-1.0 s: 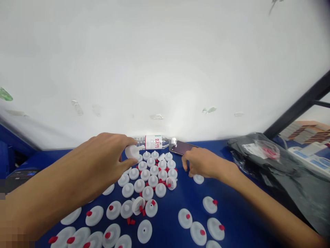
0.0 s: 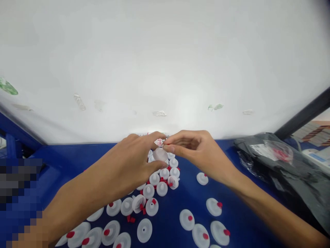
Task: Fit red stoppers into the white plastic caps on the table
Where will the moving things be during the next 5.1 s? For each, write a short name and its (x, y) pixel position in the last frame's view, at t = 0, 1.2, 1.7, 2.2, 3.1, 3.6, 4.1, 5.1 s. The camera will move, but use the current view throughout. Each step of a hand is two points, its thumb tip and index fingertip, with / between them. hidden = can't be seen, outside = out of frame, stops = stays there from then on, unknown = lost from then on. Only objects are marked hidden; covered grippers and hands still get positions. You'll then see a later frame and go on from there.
white plastic cap: (160, 156) (188, 169) stops
white plastic cap: hidden hidden hidden hidden (149, 152) (150, 155) (150, 156) (154, 169)
white plastic cap: (173, 183) (173, 183) (173, 183) (173, 183) (176, 180) (182, 184) (191, 182) (201, 187)
red stopper: (164, 143) (190, 165) stops
left hand: (166, 161)/(168, 149) (147, 166)/(150, 159) (144, 166)/(149, 160) (141, 162)/(151, 156) (156, 158)/(148, 152) (156, 161)/(148, 154) (156, 162)/(147, 155) (158, 181)/(154, 166)
right hand: (164, 152)/(163, 146) (194, 155)/(202, 163) (200, 152)/(205, 160) (174, 151)/(171, 152) (173, 185)/(172, 181) (182, 179)/(179, 182) (189, 182)/(182, 178) unknown

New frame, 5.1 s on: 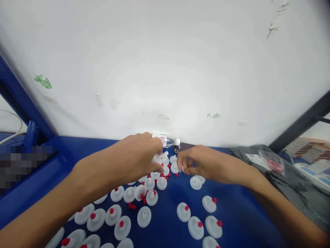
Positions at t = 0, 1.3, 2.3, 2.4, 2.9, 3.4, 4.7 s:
white plastic cap: (158, 158) (180, 144) (227, 196) (228, 197) hidden hidden hidden
white plastic cap: hidden hidden hidden hidden (165, 189) (197, 179) (204, 184)
red stopper: hidden (185, 133) (230, 189) (233, 192) hidden hidden hidden
red stopper: hidden hidden hidden hidden hidden (195, 168) (203, 173)
left hand: (160, 170)/(157, 158) (197, 149)/(183, 123) (152, 193)/(159, 194) (154, 192)/(161, 194) (164, 181)/(167, 187) (200, 171)/(197, 173) (204, 181)/(201, 172)

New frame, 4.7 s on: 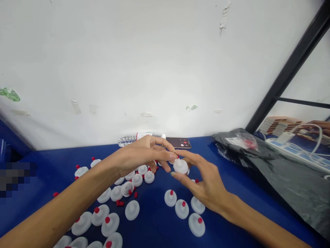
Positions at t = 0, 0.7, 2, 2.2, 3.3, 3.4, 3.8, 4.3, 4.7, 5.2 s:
white plastic cap: (180, 166) (181, 168) (181, 164) (180, 164) (169, 173) (168, 179) (166, 185) stops
red stopper: (177, 156) (179, 155) (173, 160) (172, 161) (169, 164) (169, 171) (166, 180) stops
left hand: (178, 162)/(177, 156) (184, 164)/(184, 162) (176, 160)/(171, 167) (176, 158)/(172, 166) (170, 168)/(169, 172) (167, 173)/(168, 178) (158, 178)/(164, 177) (149, 168)/(148, 173) (178, 157)/(175, 165) (154, 177)/(157, 175)
right hand: (174, 174)/(175, 154) (174, 172)/(177, 156) (177, 167)/(178, 151) (176, 167)/(179, 159) (187, 163)/(178, 149) (194, 160)/(181, 148) (196, 163)/(180, 153) (192, 164)/(178, 162) (175, 172)/(173, 162) (176, 167)/(175, 162)

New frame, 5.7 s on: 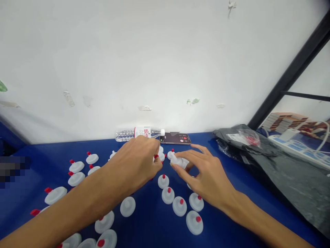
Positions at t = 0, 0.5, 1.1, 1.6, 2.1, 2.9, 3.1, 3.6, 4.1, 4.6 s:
white plastic cap: (177, 162) (177, 163) (179, 159) (193, 141) (193, 157) (193, 160) stops
white plastic cap: (183, 166) (183, 166) (183, 166) (183, 166) (183, 166) (183, 166) (182, 165) (178, 171) (180, 169) (164, 163)
red stopper: hidden (174, 154) (178, 151) (193, 133) hidden hidden hidden hidden hidden hidden
left hand: (153, 157)/(152, 161) (178, 154)/(177, 158) (181, 153)/(181, 157) (164, 152)/(163, 134) (147, 177)/(153, 176) (151, 167)/(151, 175) (157, 164)/(156, 173) (175, 154)/(173, 158) (181, 158)/(179, 160) (167, 152)/(168, 157)
right hand: (174, 164)/(173, 159) (173, 168)/(172, 161) (175, 162)/(175, 146) (189, 143)/(192, 133) (192, 153)/(196, 154) (185, 160)/(182, 155) (185, 165)/(181, 161) (184, 167)/(182, 167) (187, 164)/(184, 165) (186, 163)/(182, 156)

